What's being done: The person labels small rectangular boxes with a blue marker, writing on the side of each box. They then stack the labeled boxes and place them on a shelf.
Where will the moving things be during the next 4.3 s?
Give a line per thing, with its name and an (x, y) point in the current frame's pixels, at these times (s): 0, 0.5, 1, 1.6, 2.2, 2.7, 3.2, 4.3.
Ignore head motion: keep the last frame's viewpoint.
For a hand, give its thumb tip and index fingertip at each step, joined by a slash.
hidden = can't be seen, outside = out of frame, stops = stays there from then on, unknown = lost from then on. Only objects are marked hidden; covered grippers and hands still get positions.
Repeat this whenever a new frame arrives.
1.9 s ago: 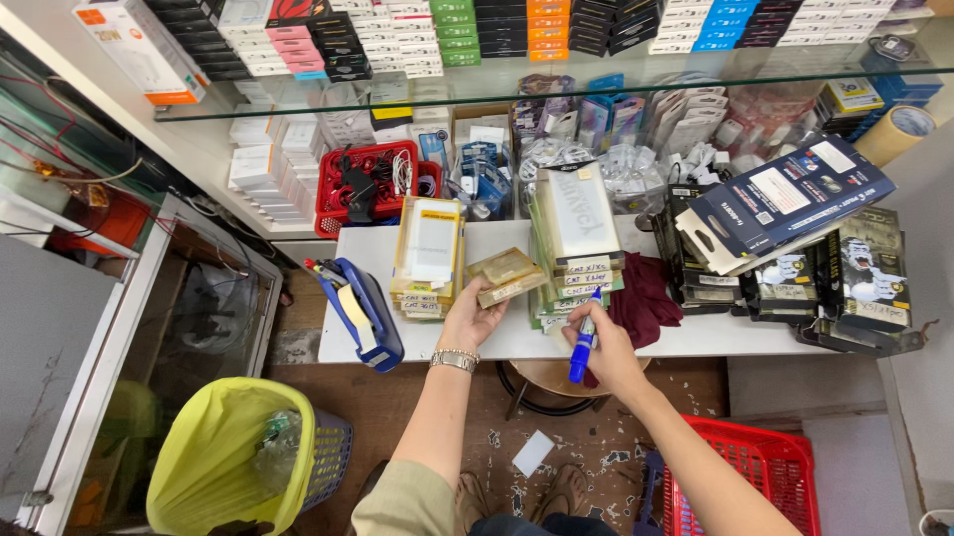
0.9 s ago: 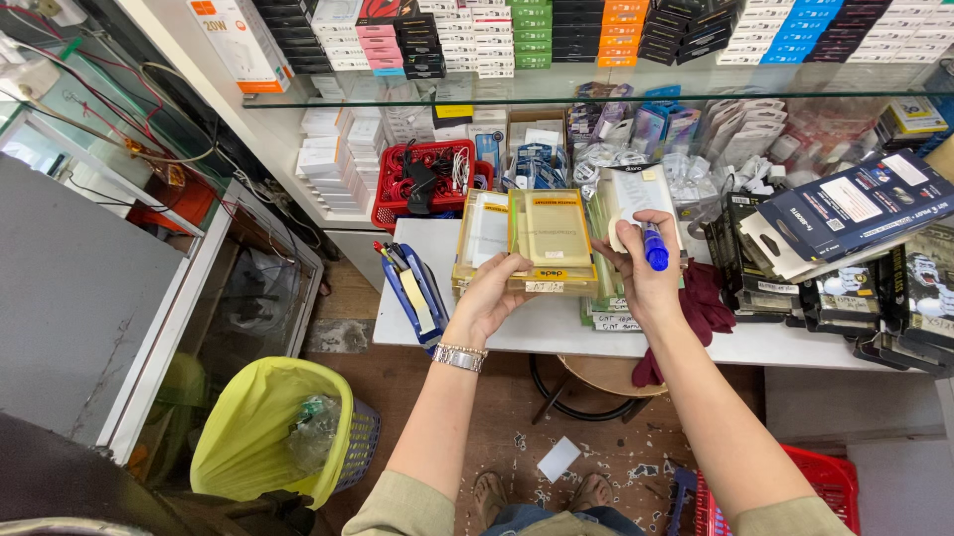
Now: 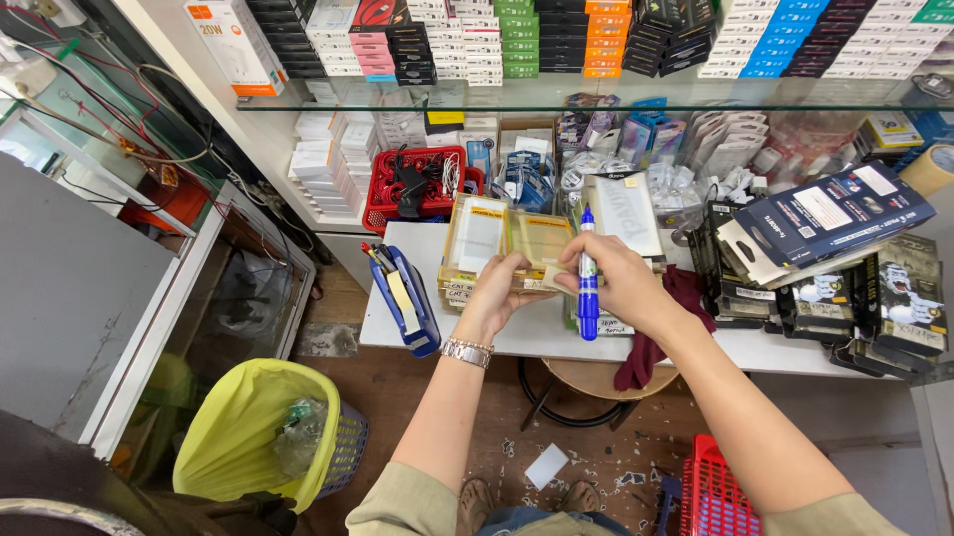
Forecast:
blue marker: (587, 280) (576, 278) (570, 276) (607, 265) (594, 272) (587, 267) (640, 267) (614, 286)
flat yellow box: (543, 247) (538, 242) (534, 241) (540, 236) (536, 236) (525, 223) (534, 230) (533, 222)
left hand: (522, 254)/(527, 258) (530, 253)/(536, 246) (524, 248)/(525, 253) (521, 248)/(538, 239) (523, 250)/(536, 245) (529, 250)/(518, 242) (522, 245)/(536, 239) (523, 240)/(523, 233)
right hand: (559, 284)/(570, 261) (552, 289)/(556, 261) (548, 283)/(552, 256) (565, 265)/(596, 225) (557, 260)/(592, 239) (549, 264)/(593, 233) (622, 236)/(634, 228) (559, 271)/(562, 264)

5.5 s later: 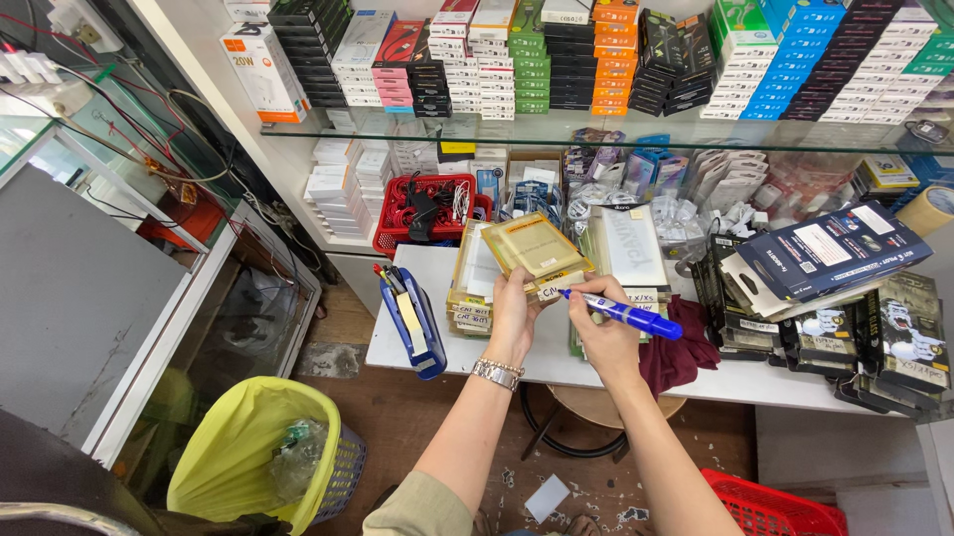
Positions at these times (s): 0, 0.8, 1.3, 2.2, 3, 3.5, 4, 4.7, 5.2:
blue marker: (623, 313) (632, 306) (630, 304) (634, 301) (638, 298) (638, 296) (641, 295) (667, 283) (670, 275)
flat yellow box: (535, 253) (534, 251) (535, 252) (534, 251) (535, 251) (535, 250) (535, 251) (571, 255) (627, 248)
left hand: (525, 269)/(526, 268) (522, 266)/(524, 263) (518, 266)/(525, 264) (520, 266)/(527, 265) (517, 266)/(529, 265) (520, 266)/(532, 264) (520, 266)/(530, 263) (554, 275)/(553, 263) (601, 268)/(601, 258)
right hand: (570, 295)/(574, 292) (580, 285)/(584, 282) (576, 289)/(579, 286) (581, 284)/(584, 282) (585, 280)/(588, 280) (584, 279)/(589, 278) (589, 276)/(593, 277) (633, 272)/(633, 257) (655, 269)/(659, 250)

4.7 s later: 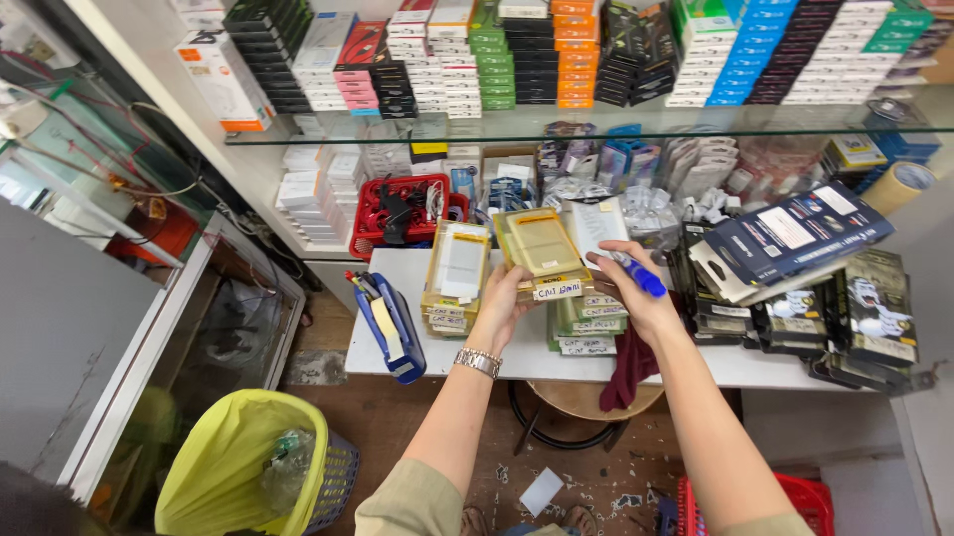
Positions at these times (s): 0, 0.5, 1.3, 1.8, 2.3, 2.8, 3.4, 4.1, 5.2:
blue marker: (638, 272) (646, 263) (526, 305) (509, 322) (547, 335) (565, 301) (556, 305) (542, 319) (511, 318)
flat yellow box: (541, 250) (596, 240) stops
small blue marker cap: hidden hidden (508, 260) (487, 278) (495, 263) (511, 283) (522, 283) (519, 294) hidden
left hand: (527, 271)/(527, 259) (575, 260)/(577, 250) (506, 265)/(507, 256) (479, 271)/(492, 275) (486, 256)/(504, 262) (499, 277)/(508, 276) (517, 274)/(518, 269) (514, 278)/(522, 275) (430, 270)/(438, 286)
right hand: (604, 263)/(603, 248) (628, 258)/(630, 239) (509, 315)/(524, 326) (486, 284)/(495, 314) (540, 294)/(534, 327) (565, 301)/(568, 294) (558, 315)/(558, 297) (547, 312)/(526, 318) (486, 293)/(485, 293)

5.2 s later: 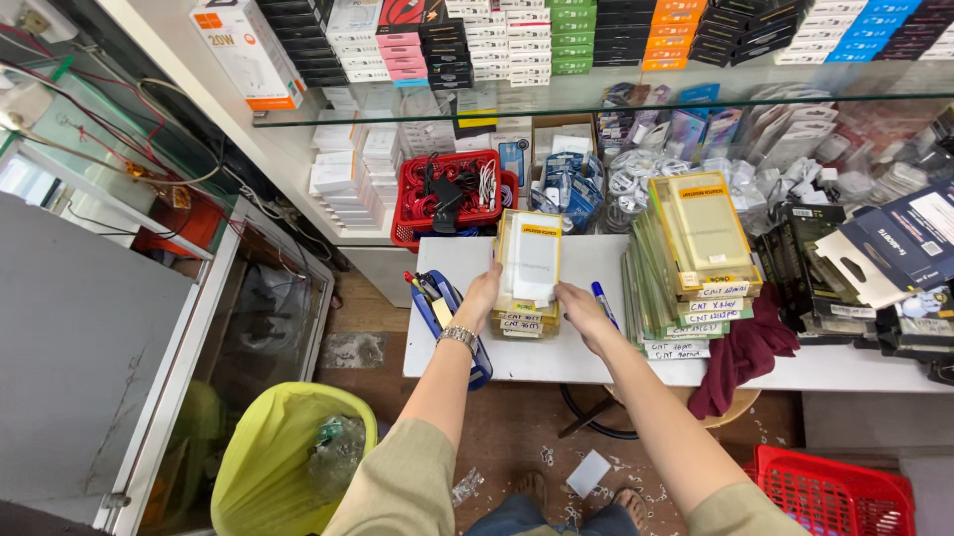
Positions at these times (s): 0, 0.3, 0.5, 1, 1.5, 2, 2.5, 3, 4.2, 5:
stack of yellow boxes with white top: (531, 265) (530, 259) (530, 258) (535, 257) (544, 248) (559, 254) (586, 243) (591, 245) (592, 237) (582, 241)
left hand: (497, 263)/(502, 278) (503, 258)/(499, 275) (501, 268)/(500, 273) (508, 260)/(507, 273) (517, 245)/(520, 251) (527, 249)/(529, 252) (519, 265)/(495, 261) (519, 280)/(507, 276) (538, 255)/(532, 240) (548, 220)/(553, 239)
right hand: (561, 287)/(555, 285) (553, 280)/(553, 277) (555, 283)/(556, 278) (559, 268)/(563, 263) (576, 262)/(570, 255) (576, 252)/(567, 253) (604, 244)/(597, 247) (611, 244)/(603, 248) (616, 247)/(609, 229) (610, 235)/(597, 239)

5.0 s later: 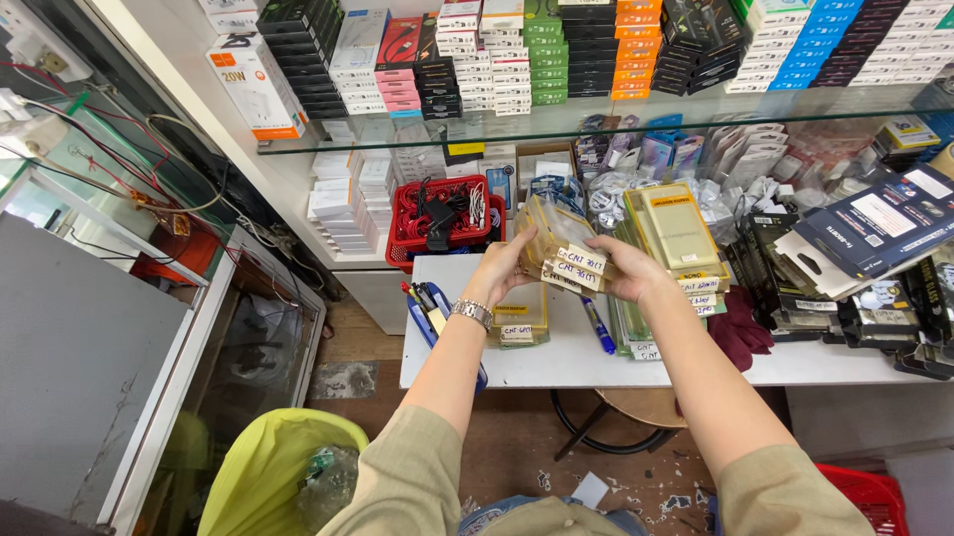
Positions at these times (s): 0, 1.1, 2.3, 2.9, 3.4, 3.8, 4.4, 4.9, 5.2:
stack of yellow boxes with white top: (563, 246) (520, 268) (522, 278) (546, 257) (666, 396) (815, 530) outside outside outside
left hand: (532, 227)/(538, 247) (503, 266)/(513, 273) (504, 280)/(511, 289) (527, 254)/(520, 275) (632, 380)/(609, 410) (770, 498)/(713, 506) outside outside outside
right hand: (589, 240)/(578, 246) (531, 278)/(534, 260) (532, 285)/(529, 295) (557, 271)/(554, 280) (681, 409)/(661, 407) (828, 532)/(786, 522) outside outside outside

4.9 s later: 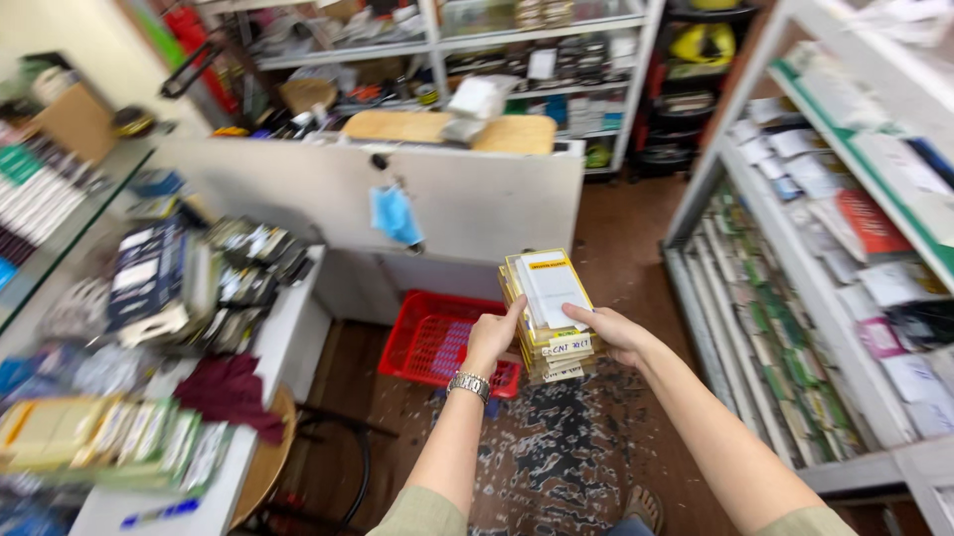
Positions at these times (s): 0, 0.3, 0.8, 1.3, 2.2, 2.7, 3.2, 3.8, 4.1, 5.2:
stack of yellow boxes with white top: (552, 302) (653, 274) (730, 177) (698, 129) (658, 16) (634, 5) (614, 18) (616, 0) outside outside
left hand: (525, 299)/(517, 337) (632, 266)/(615, 299) (712, 174)/(689, 211) (683, 120)/(667, 156) (650, 10)/(642, 29) (621, 3)/(621, 14) (595, 36)/(599, 51) (599, 30)/(597, 43) (603, 10)/(606, 12) (645, 67)/(649, 67)
right hand: (565, 307)/(559, 323) (672, 285)/(656, 299) (748, 182)/(728, 203) (710, 135)/(692, 158) (666, 16)/(656, 35) (640, 2)/(633, 21) (629, 2)/(627, 14) outside outside/(620, 1) (671, 63)/(667, 64)

